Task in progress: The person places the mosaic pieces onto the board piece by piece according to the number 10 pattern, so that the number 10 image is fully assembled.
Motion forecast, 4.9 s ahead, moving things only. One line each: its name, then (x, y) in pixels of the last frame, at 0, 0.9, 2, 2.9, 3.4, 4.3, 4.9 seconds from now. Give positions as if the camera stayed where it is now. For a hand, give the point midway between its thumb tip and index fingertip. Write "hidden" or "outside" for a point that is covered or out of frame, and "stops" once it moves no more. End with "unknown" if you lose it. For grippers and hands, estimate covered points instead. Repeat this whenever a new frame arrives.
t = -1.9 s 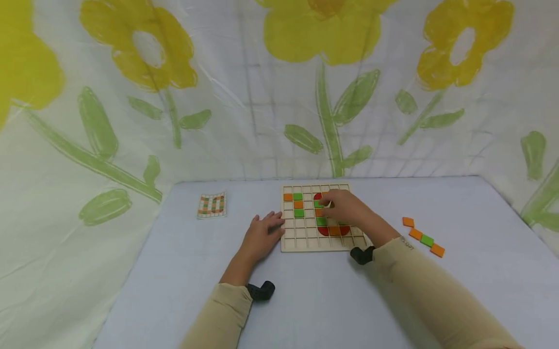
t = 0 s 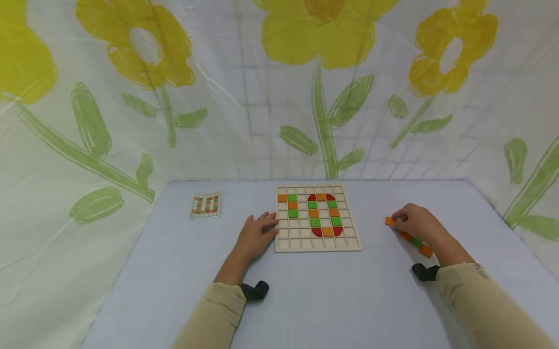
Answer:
orange square tile: (390, 222) (320, 210) (294, 222) stops
green square tile: (416, 242) (416, 242) (416, 242) (416, 242) (416, 242) (413, 241) (342, 219)
right hand: (388, 223) (318, 211) (291, 224) (363, 217) (404, 235) (410, 243) (342, 222)

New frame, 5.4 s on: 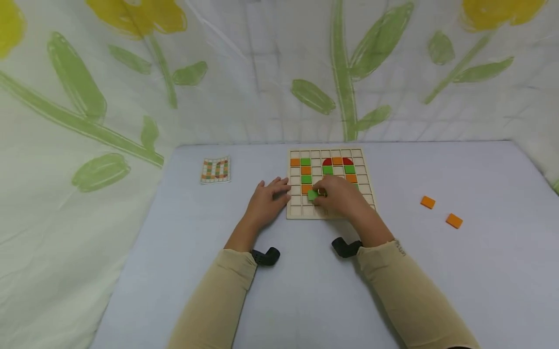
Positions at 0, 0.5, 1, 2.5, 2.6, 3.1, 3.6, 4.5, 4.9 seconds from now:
orange square tile: (428, 202) (428, 202) (428, 202) (406, 198) (405, 197) (401, 194) (334, 191) (320, 201) (319, 201)
right hand: (309, 197) (306, 200) (332, 186) (402, 197) (401, 196) (396, 194) (331, 192) (316, 203) (324, 195)

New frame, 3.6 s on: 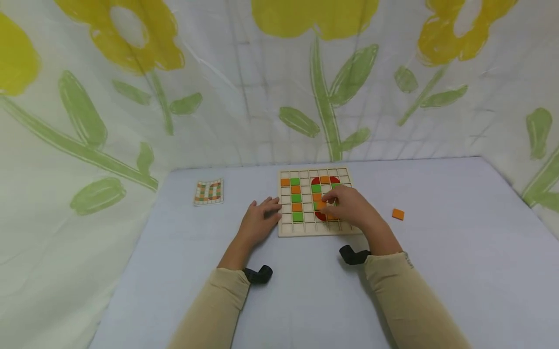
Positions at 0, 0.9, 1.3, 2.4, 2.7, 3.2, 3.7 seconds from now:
orange square tile: (321, 206) (310, 216) (309, 217) (309, 217) (309, 217) (309, 217) hidden
orange square tile: (398, 214) (398, 214) (398, 214) (388, 208) (383, 204) (300, 214) (276, 218)
right hand: (319, 207) (306, 217) (313, 210) (380, 208) (373, 203) (308, 209) (279, 219)

